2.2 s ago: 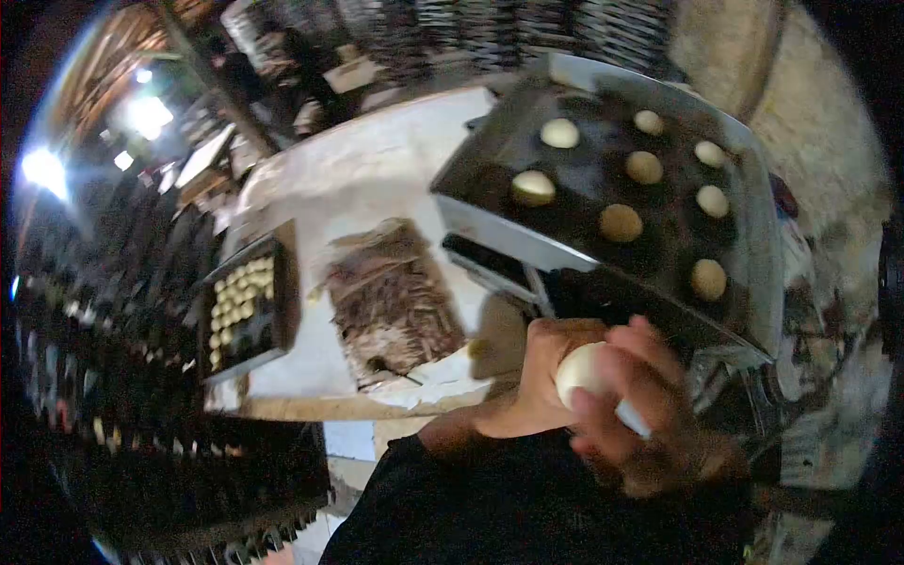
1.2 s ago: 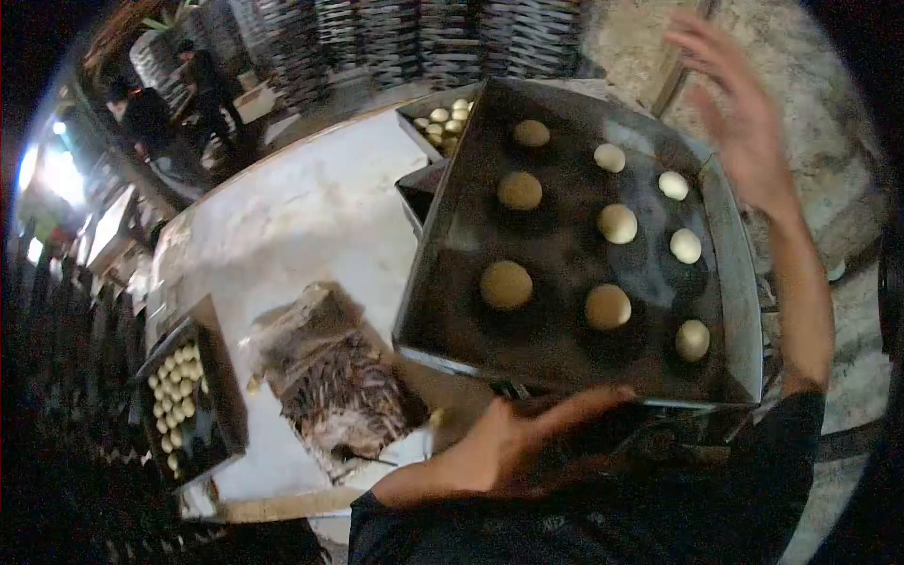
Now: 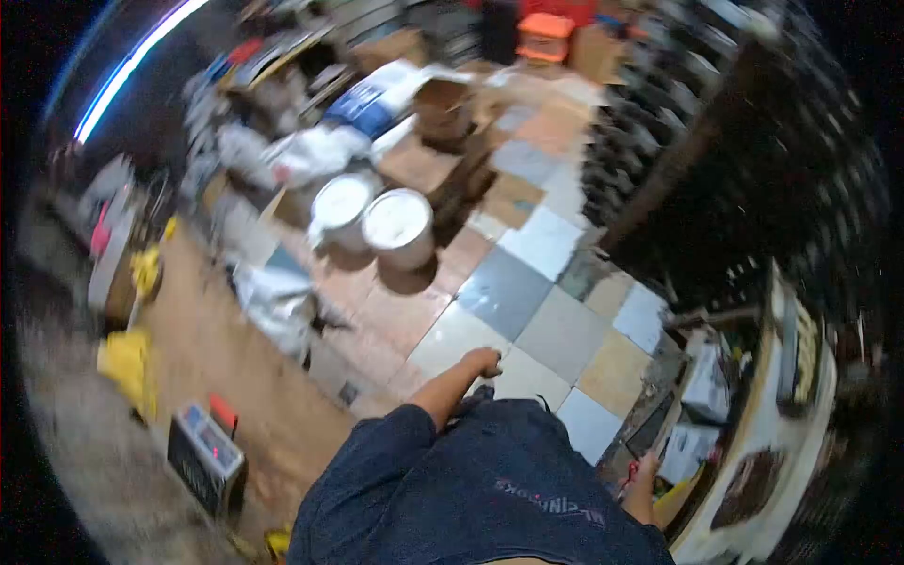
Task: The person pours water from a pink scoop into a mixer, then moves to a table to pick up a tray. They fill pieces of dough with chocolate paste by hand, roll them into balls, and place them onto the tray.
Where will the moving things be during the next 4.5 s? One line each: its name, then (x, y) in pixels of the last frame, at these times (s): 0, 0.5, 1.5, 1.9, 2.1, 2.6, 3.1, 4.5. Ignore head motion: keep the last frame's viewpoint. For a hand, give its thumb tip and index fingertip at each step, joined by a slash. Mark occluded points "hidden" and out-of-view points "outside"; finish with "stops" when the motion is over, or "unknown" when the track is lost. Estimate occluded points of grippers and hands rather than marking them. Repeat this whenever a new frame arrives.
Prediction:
pink plastic scoop: hidden (101, 236) (101, 236) (101, 236) (101, 236) (101, 236) (101, 236) (128, 176)
left hand: (499, 370)/(496, 359) (392, 304)/(388, 306) (275, 275)/(278, 282) (227, 214)/(229, 221) (221, 199)/(223, 204) (202, 190)/(207, 197) (191, 186)/(196, 191) (190, 186)/(190, 188)
right hand: (646, 449)/(642, 449) (572, 283)/(572, 292) (320, 188)/(325, 190) (278, 160)/(283, 159) (222, 146)/(225, 148) (211, 140)/(214, 143) (142, 165)/(143, 167) (125, 167)/(128, 167)

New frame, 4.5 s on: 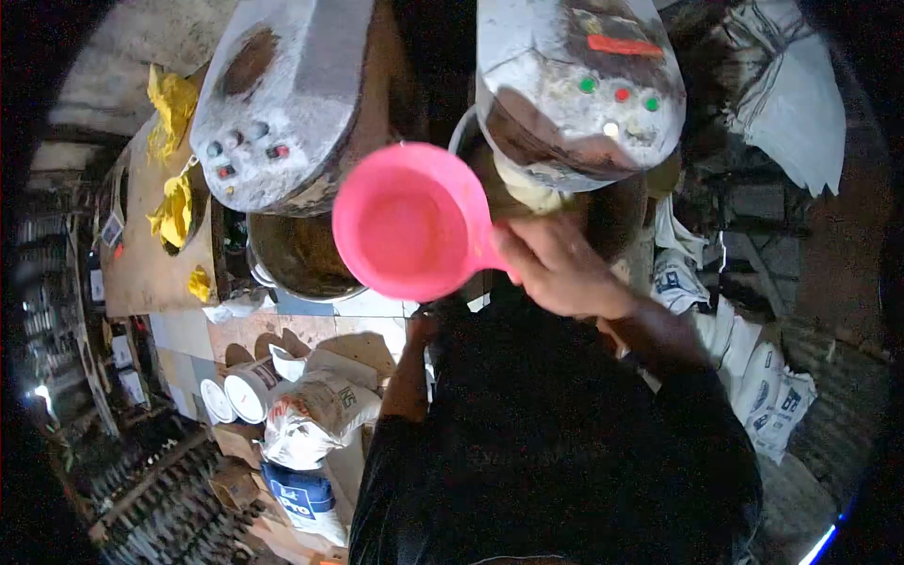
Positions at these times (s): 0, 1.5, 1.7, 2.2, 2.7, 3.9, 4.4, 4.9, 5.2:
pink plastic scoop: (415, 222) (505, 260) (502, 265) (502, 263) (498, 265) (495, 265) stops
left hand: (434, 315)/(432, 310) (458, 320)/(448, 314) (453, 324)/(449, 318) (457, 319)/(440, 317) (454, 322)/(447, 315) stops
right hand: (497, 233)/(508, 249) (556, 272)/(556, 283) (554, 275)/(549, 284) (554, 275)/(546, 277) (552, 271)/(539, 269) (550, 272)/(535, 267) (548, 282)/(542, 268) (549, 284)/(540, 267) (550, 278)/(538, 276)

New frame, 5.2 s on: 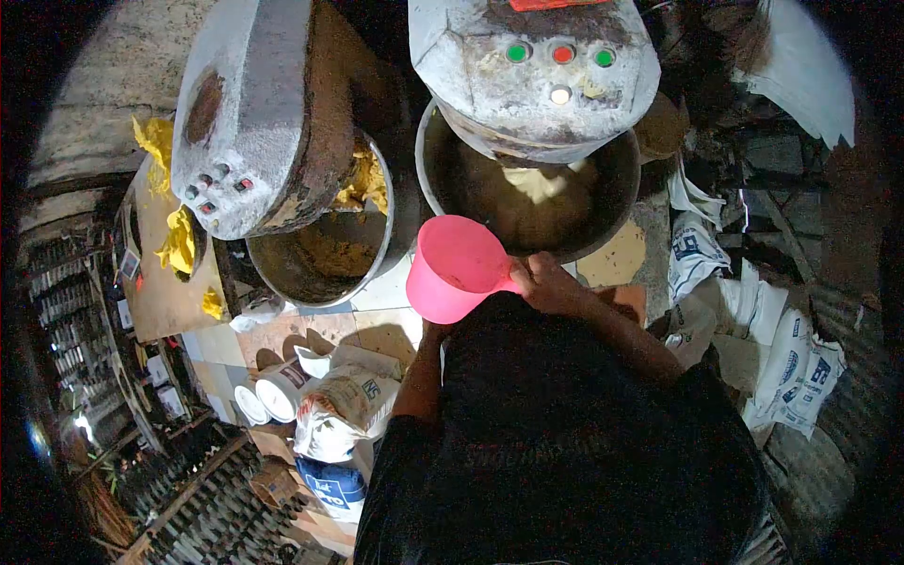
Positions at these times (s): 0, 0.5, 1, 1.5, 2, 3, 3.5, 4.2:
pink plastic scoop: (458, 268) (456, 272) (435, 259) (202, 200) (167, 120) hidden hidden hidden
left hand: (455, 308)/(447, 304) (457, 307)/(449, 303) (438, 322)/(434, 322) (375, 386)/(379, 387) (390, 443)/(398, 450) (245, 397)/(254, 396) (260, 430)/(267, 430) (205, 416)/(209, 416)
right hand: (512, 271)/(503, 268) (510, 270)/(514, 277) (494, 265)/(489, 254) (222, 190)/(248, 182) (166, 105)/(176, 112) (152, 371)/(150, 368) (202, 353)/(204, 348) (153, 371)/(154, 367)

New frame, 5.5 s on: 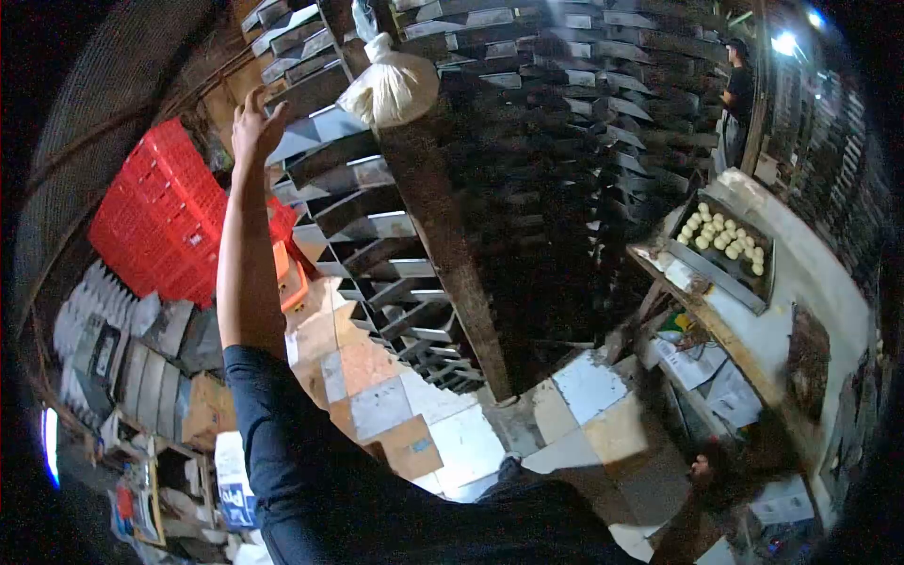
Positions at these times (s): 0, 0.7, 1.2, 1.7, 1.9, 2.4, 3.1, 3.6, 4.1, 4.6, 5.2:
empty metal baking tray with dark round marks: (322, 124) (309, 112) (207, 222) (648, 216) (829, 222) hidden hidden hidden hidden hidden hidden
pale dough ball: hidden hidden hidden hidden hidden (690, 232) (690, 232) (690, 232) (704, 221) (847, 328) (820, 339)
left hand: (283, 103)/(261, 86) (250, 103)/(265, 98) (219, 209)/(223, 207) (653, 437)/(612, 395) (793, 438)/(787, 397) unknown
right hand: (684, 430)/(679, 439) (628, 400)/(624, 403) (673, 471)/(666, 469) (774, 495)/(799, 439) (833, 488)/(862, 414) unknown

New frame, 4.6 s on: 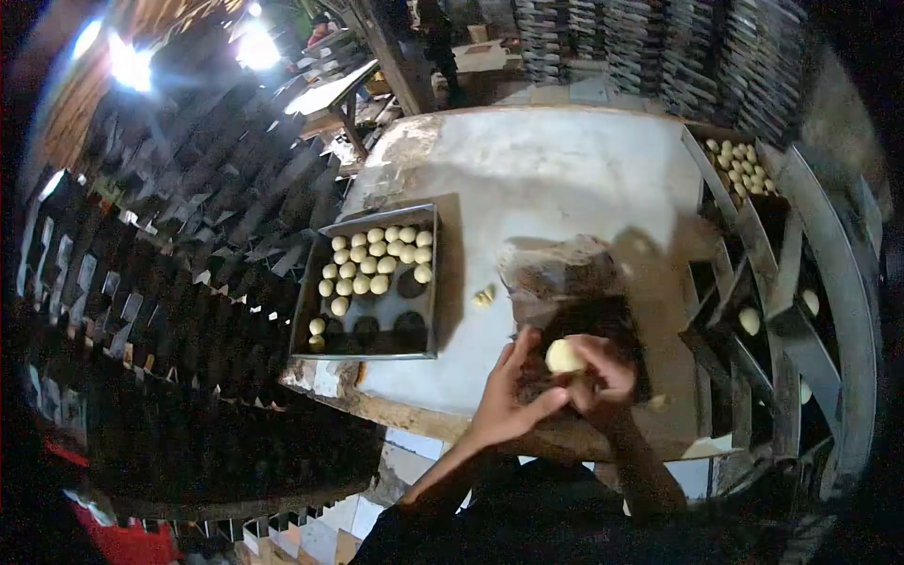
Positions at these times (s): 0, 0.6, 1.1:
pale dough ball: (565, 357) (458, 463) (466, 476)
left hand: (562, 392)/(532, 329) (470, 475)/(473, 454) (452, 476)/(470, 469)
right hand: (565, 377)/(570, 342) (471, 435)/(471, 431) (573, 425)/(581, 417)

